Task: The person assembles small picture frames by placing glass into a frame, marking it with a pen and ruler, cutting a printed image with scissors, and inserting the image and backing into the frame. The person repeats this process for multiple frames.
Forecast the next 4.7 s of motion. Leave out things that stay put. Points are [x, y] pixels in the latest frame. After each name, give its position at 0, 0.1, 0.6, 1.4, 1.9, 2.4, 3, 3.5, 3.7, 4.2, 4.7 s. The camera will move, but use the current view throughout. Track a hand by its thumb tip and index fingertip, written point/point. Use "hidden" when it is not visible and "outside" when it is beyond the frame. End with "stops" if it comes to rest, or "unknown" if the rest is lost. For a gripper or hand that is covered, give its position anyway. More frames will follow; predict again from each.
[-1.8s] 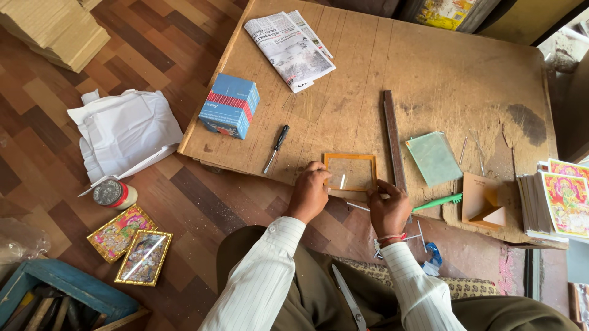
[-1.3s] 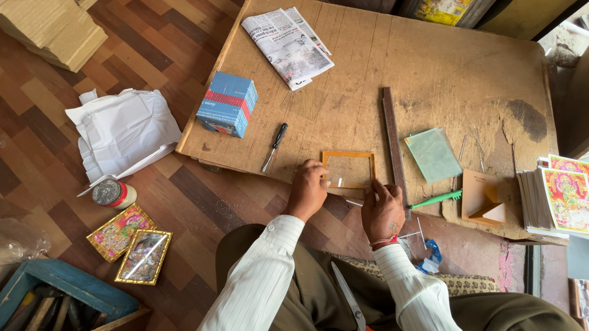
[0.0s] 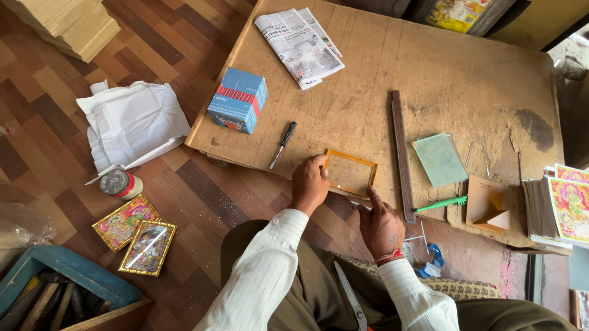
small orange picture frame: [350, 174] [346, 175] [334, 167] [335, 169] [344, 167] [347, 169] [348, 169] [347, 169] [346, 168] stops
clear glass pane: [350, 175] [346, 176] [334, 167] [335, 169] [337, 165] [340, 166] [341, 166] [339, 166] [338, 165] stops
long dark brown ruler: [403, 155] [403, 155] [403, 155] [373, 152] [378, 147] [383, 150] [384, 150] [382, 150] [381, 150] [378, 149] [376, 147]
green pen-like glass cutter: [441, 204] [441, 204] [441, 204] [441, 204] [441, 204] [448, 209] [524, 215] [429, 234] [430, 227] [402, 213] [398, 178]
left hand: [324, 170]/[324, 158] [326, 176]/[325, 166] [343, 189]/[344, 176] [343, 174]/[351, 163] [369, 198]/[373, 153] [374, 201]/[379, 155] [374, 202]/[380, 156] [374, 203]/[380, 155] [373, 203]/[379, 155] stops
right hand: [360, 207]/[370, 186] [359, 208]/[368, 187] [350, 204]/[356, 182] [362, 211]/[380, 201] [361, 212]/[378, 200] [443, 209]/[438, 200] [516, 208]/[511, 209] [441, 225]/[418, 222] [443, 219]/[419, 216] [396, 207]/[399, 196] [393, 172]/[393, 165]

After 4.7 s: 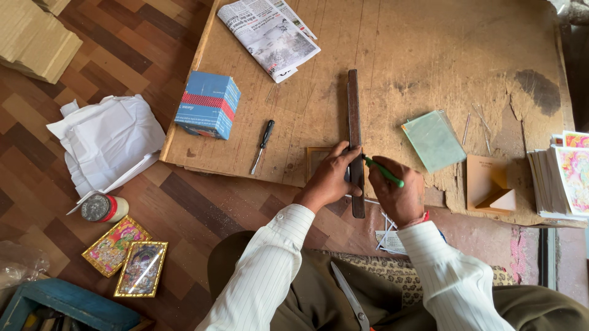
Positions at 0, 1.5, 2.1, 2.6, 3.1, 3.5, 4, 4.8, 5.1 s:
small orange picture frame: [327, 164] [327, 163] [325, 165] [319, 164] [331, 165] [346, 165] stops
clear glass pane: [318, 161] [318, 160] [316, 162] [310, 162] [335, 166] [351, 165] [355, 168] [355, 171] [354, 174]
long dark brown ruler: [355, 143] [355, 140] [353, 142] [348, 142] [368, 136] [364, 127] stops
green pen-like glass cutter: [383, 170] [386, 156] [384, 192] [355, 208] [403, 197] [405, 194] [398, 192] [398, 223] [396, 226]
left hand: [358, 196]/[358, 146] [359, 195]/[358, 144] [356, 197]/[356, 146] [352, 194]/[349, 144] [333, 188]/[335, 142] [345, 187]/[350, 137] [345, 183]/[365, 140] [331, 149]/[334, 153] [334, 155]/[335, 158]
right hand: [374, 166]/[375, 159] [373, 152]/[373, 147] [371, 186]/[368, 182] [342, 211]/[364, 189] [388, 198]/[399, 190] [375, 194]/[372, 195] [373, 189]/[370, 188] [381, 191]/[384, 182] [380, 195]/[380, 186]

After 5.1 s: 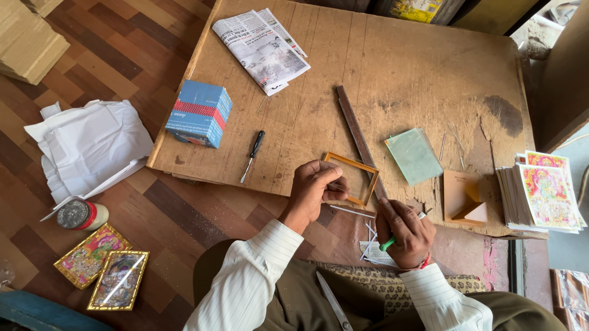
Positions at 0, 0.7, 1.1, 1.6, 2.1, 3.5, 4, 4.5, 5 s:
clear glass pane: [357, 187] [353, 193] [347, 164] [354, 168] [384, 154] [346, 176] stops
long dark brown ruler: [362, 146] [362, 146] [362, 146] [362, 146] [362, 146] [362, 146] [362, 146] [362, 146] [376, 137]
green pen-like glass cutter: [394, 238] [392, 225] [468, 191] [468, 185] [434, 179] [394, 186] [390, 182] [427, 188] [413, 196]
left hand: [338, 169]/[338, 172] [333, 174]/[336, 177] [334, 165]/[337, 166] [336, 158]/[340, 157] [335, 163]/[322, 154] [327, 157]/[326, 146] [332, 161]/[328, 147] [328, 160]/[323, 145] [330, 172]/[330, 146]
right hand: [382, 208]/[383, 199] [372, 204]/[376, 201] [475, 162]/[471, 162] [467, 157]/[461, 152] [413, 162]/[407, 160] [370, 183]/[368, 181] [365, 187]/[370, 181] [401, 191]/[411, 183] [393, 200]/[400, 193]

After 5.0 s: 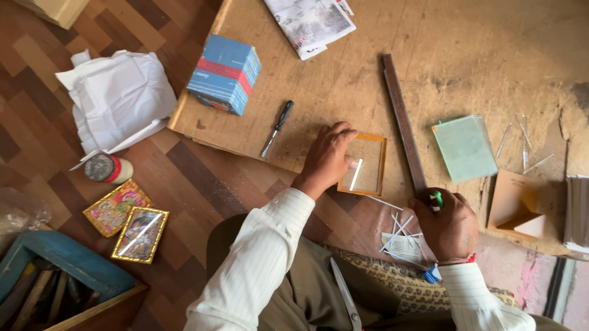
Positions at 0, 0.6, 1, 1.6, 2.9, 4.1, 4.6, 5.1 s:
small orange picture frame: [363, 165] [357, 158] [354, 159] [350, 158] [348, 159] [349, 158] [346, 158] [344, 157]
long dark brown ruler: [406, 132] [382, 141] [371, 146] [371, 147] [368, 147] [365, 145] [364, 145] [361, 137]
green pen-like glass cutter: [437, 200] [408, 212] [380, 218] [395, 216] [399, 212] [394, 125] [391, 204] [366, 209]
left hand: [350, 160]/[353, 132] [348, 155]/[367, 117] [363, 169]/[365, 128] [368, 192]/[366, 130] [368, 191]/[366, 131] [365, 190]/[364, 131] [367, 188]/[366, 129] [358, 163]/[351, 126]
right hand: [414, 200]/[424, 194] [375, 207]/[388, 202] [358, 215]/[376, 203] [375, 203]/[384, 201] [387, 202]/[390, 190] [377, 127]/[378, 128] [379, 194]/[377, 190] [359, 204]/[373, 188]

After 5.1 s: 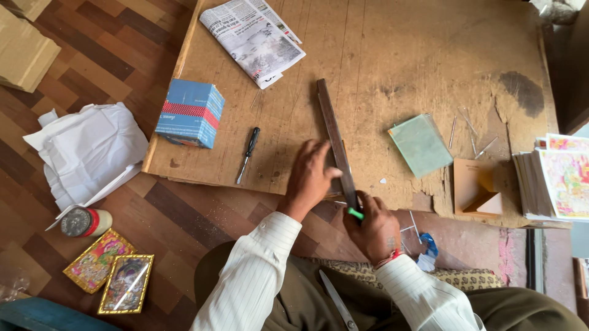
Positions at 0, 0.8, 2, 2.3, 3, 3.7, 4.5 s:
small orange picture frame: [326, 168] [300, 163] [313, 166] [313, 166] [312, 175] [339, 165] [335, 152]
clear glass pane: hidden [300, 164] [330, 152] [325, 153] [348, 148] [342, 162] [335, 152]
long dark brown ruler: [338, 147] [348, 140] stops
green pen-like glass cutter: [355, 214] [357, 173] [419, 172] [454, 135] [370, 172] [374, 155] [369, 163]
left hand: [340, 172]/[327, 139] [298, 161]/[280, 149] [321, 157]/[324, 157] [310, 156]/[316, 153] [301, 153]/[299, 146] [310, 151]/[318, 148] [305, 151]/[307, 140]
right hand: [348, 210]/[358, 193] [318, 172]/[322, 169] [393, 171]/[387, 174] [439, 140]/[446, 139] [364, 171]/[358, 171] [370, 166]/[365, 166] [363, 170]/[359, 173]

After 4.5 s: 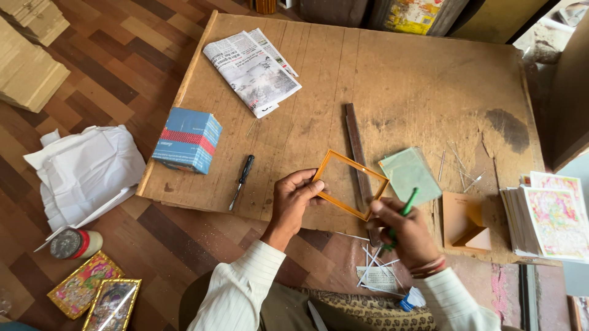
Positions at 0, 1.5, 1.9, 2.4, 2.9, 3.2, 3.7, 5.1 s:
small orange picture frame: [349, 185] [343, 177] [342, 170] [369, 181] [390, 203] [378, 190] [374, 185] [368, 187]
clear glass pane: [350, 185] [343, 177] [342, 170] [369, 181] [388, 201] [379, 188] [376, 183] [368, 186]
long dark brown ruler: [361, 171] [450, 149] stops
green pen-like glass cutter: [402, 213] [478, 186] [358, 225] [376, 192] stops
left hand: [319, 183]/[320, 172] [316, 184]/[316, 177] [316, 180]/[315, 171] [342, 200]/[340, 194] [365, 222]/[364, 216] [350, 212]/[347, 206] [346, 207]/[343, 203] [341, 194]/[339, 196]
right hand: [379, 205]/[374, 208] [455, 194]/[476, 191] [341, 229]/[360, 211] [386, 187]/[415, 170] [414, 173]/[461, 167] [368, 198]/[429, 177] [370, 192]/[395, 185] [348, 215]/[349, 206]

